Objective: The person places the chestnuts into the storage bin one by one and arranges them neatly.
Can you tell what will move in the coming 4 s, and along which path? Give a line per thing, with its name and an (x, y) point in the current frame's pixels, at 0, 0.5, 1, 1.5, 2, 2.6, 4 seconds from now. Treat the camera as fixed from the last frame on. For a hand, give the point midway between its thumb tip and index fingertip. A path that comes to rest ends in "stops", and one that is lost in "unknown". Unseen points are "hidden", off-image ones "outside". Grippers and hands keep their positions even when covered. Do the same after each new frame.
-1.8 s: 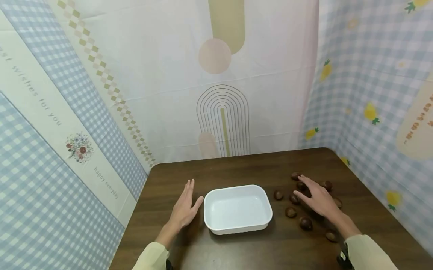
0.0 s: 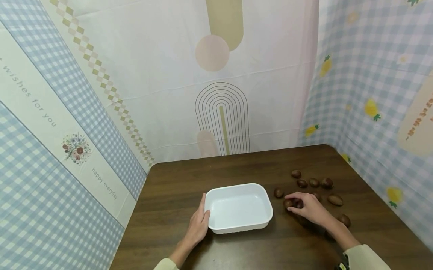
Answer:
brown chestnut: (288, 203) (277, 188) (254, 186) (234, 196) (222, 208) (218, 219) (215, 224)
right hand: (287, 203) (276, 188) (255, 186) (234, 195) (223, 208) (219, 219) (223, 205)

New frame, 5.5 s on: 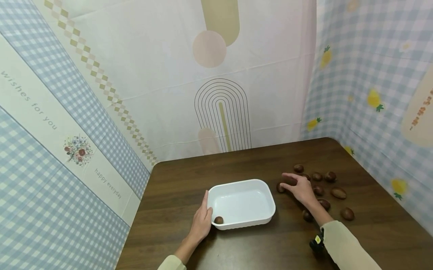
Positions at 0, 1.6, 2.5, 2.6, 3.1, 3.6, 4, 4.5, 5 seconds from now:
brown chestnut: (281, 187) (281, 180) (270, 173) (269, 174) (264, 176) (260, 179) (256, 181) (251, 184) (246, 189)
right hand: (283, 179) (280, 178) (271, 172) (270, 172) (265, 175) (261, 178) (256, 180) (252, 183) (246, 189)

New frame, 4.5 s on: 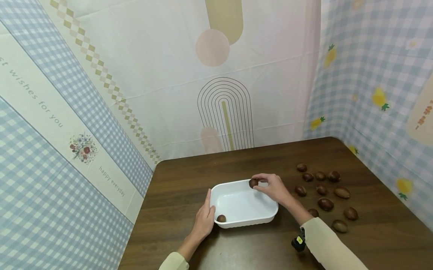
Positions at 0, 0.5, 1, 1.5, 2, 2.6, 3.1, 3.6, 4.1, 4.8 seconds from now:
brown chestnut: (254, 183) (248, 188) (242, 192) (239, 196) (235, 200) (232, 208) (231, 213) (230, 215) stops
right hand: (255, 182) (249, 187) (242, 191) (240, 195) (236, 200) (233, 208) (232, 213) (231, 216) (231, 216) (243, 198)

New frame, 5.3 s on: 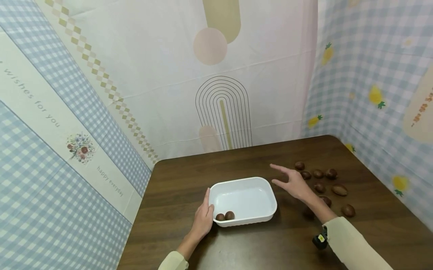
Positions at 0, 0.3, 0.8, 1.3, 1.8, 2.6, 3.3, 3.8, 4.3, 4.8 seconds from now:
brown chestnut: (299, 189) (299, 189) (299, 189) (299, 187) (298, 187) (288, 181) (275, 178) (265, 179) (255, 184) (248, 190)
right hand: (273, 173) (289, 171) (295, 180) (296, 185) (296, 187) (285, 179) (273, 177) (264, 178) (254, 184) (246, 190)

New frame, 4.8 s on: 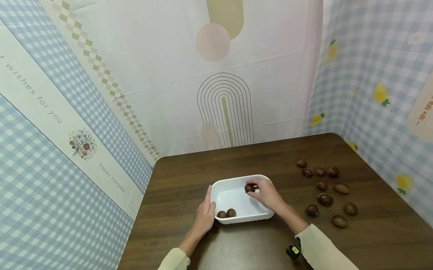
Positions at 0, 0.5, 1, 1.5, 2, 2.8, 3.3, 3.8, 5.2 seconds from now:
brown chestnut: (250, 188) (244, 195) (241, 202) (241, 206) (240, 209) stops
right hand: (248, 188) (242, 195) (239, 203) (239, 207) (240, 208) (250, 193) (286, 173) (319, 184) (317, 191)

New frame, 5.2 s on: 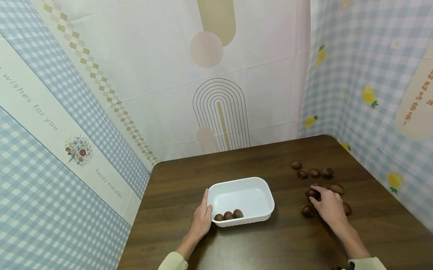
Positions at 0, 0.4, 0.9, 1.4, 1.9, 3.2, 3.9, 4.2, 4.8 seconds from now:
large dark brown chestnut: (313, 194) (297, 184) (278, 179) (259, 185) (250, 195) (247, 205) (247, 209) stops
right hand: (311, 192) (297, 182) (277, 178) (258, 184) (250, 193) (248, 205) (246, 208) (245, 206) (264, 176)

